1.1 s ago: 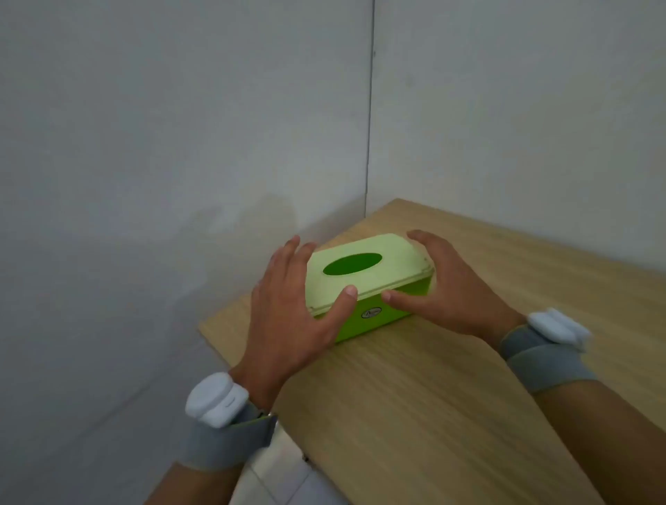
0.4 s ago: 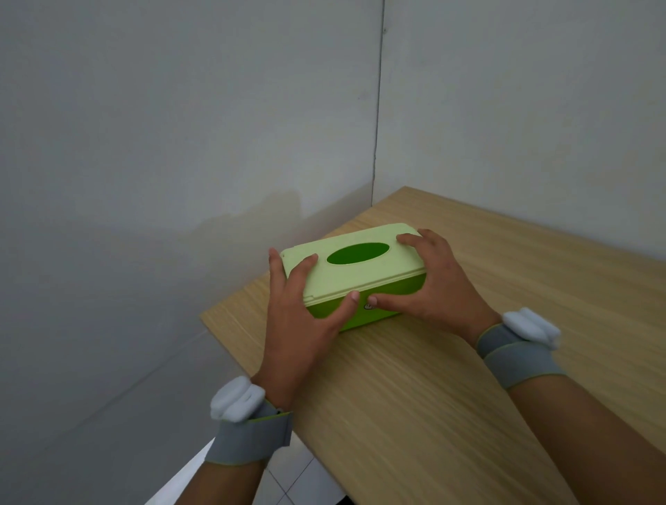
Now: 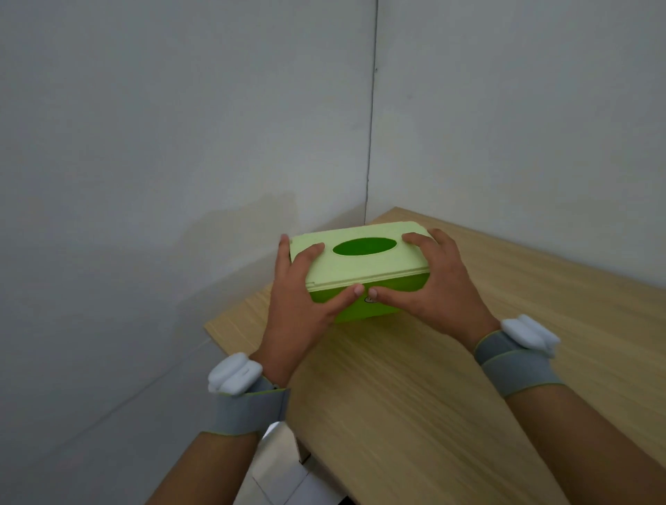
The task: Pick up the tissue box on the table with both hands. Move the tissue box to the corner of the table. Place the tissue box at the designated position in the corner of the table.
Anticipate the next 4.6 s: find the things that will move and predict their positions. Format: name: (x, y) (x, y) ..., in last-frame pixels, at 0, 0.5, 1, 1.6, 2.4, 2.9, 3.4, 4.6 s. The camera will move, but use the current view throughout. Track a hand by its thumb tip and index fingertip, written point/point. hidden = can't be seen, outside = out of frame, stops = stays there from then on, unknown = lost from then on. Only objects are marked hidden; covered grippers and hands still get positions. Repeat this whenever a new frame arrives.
green tissue box: (364, 271) (509, 203) outside hidden hidden outside outside outside
left hand: (363, 285)/(327, 244) (493, 218)/(433, 143) outside unknown
right hand: (372, 292)/(403, 232) (513, 232)/(577, 154) outside unknown

